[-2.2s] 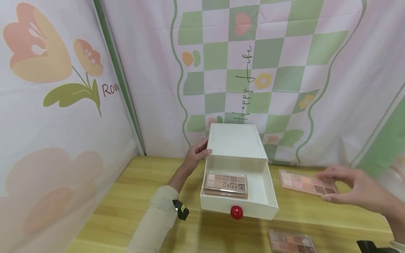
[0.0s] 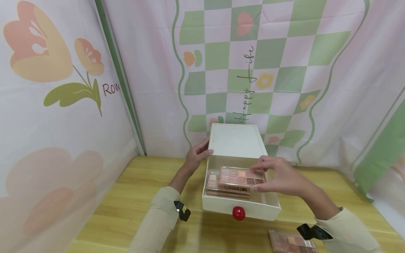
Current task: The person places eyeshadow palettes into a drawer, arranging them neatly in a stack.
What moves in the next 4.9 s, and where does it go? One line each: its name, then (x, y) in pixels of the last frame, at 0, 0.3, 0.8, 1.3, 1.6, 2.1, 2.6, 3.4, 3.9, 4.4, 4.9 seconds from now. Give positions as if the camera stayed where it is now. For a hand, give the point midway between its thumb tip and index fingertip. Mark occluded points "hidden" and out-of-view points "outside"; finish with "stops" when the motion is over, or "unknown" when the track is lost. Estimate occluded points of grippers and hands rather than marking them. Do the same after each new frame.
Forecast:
pink eyeshadow palette: (243, 178) (235, 179) (230, 179) stops
right hand: (258, 180) (250, 181) (245, 181) (250, 173) (266, 173) (293, 188) (305, 211) (307, 233) (309, 242) stops

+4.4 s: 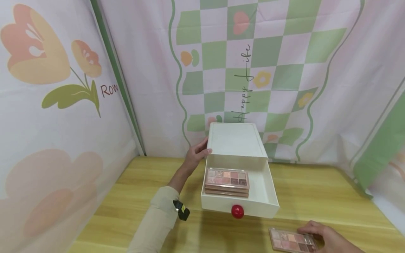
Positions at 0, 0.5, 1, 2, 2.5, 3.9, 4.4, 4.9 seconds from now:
pink eyeshadow palette: (293, 241) (293, 240) (291, 232) (301, 210) (304, 201) (280, 182) (262, 178) (247, 174)
right hand: (309, 241) (308, 240) (308, 233) (320, 211) (325, 202) (302, 186) (281, 182) (265, 177)

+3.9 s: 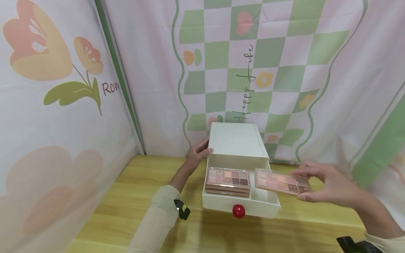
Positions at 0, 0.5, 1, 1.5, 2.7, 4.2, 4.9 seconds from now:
pink eyeshadow palette: (282, 183) (264, 178) (249, 174) (237, 175) (229, 174) stops
right hand: (303, 186) (282, 183) (267, 178) (253, 179) (249, 172) (253, 232) (243, 214)

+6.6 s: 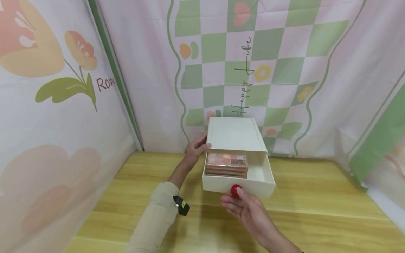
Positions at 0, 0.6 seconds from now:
right hand: (242, 191) (241, 179)

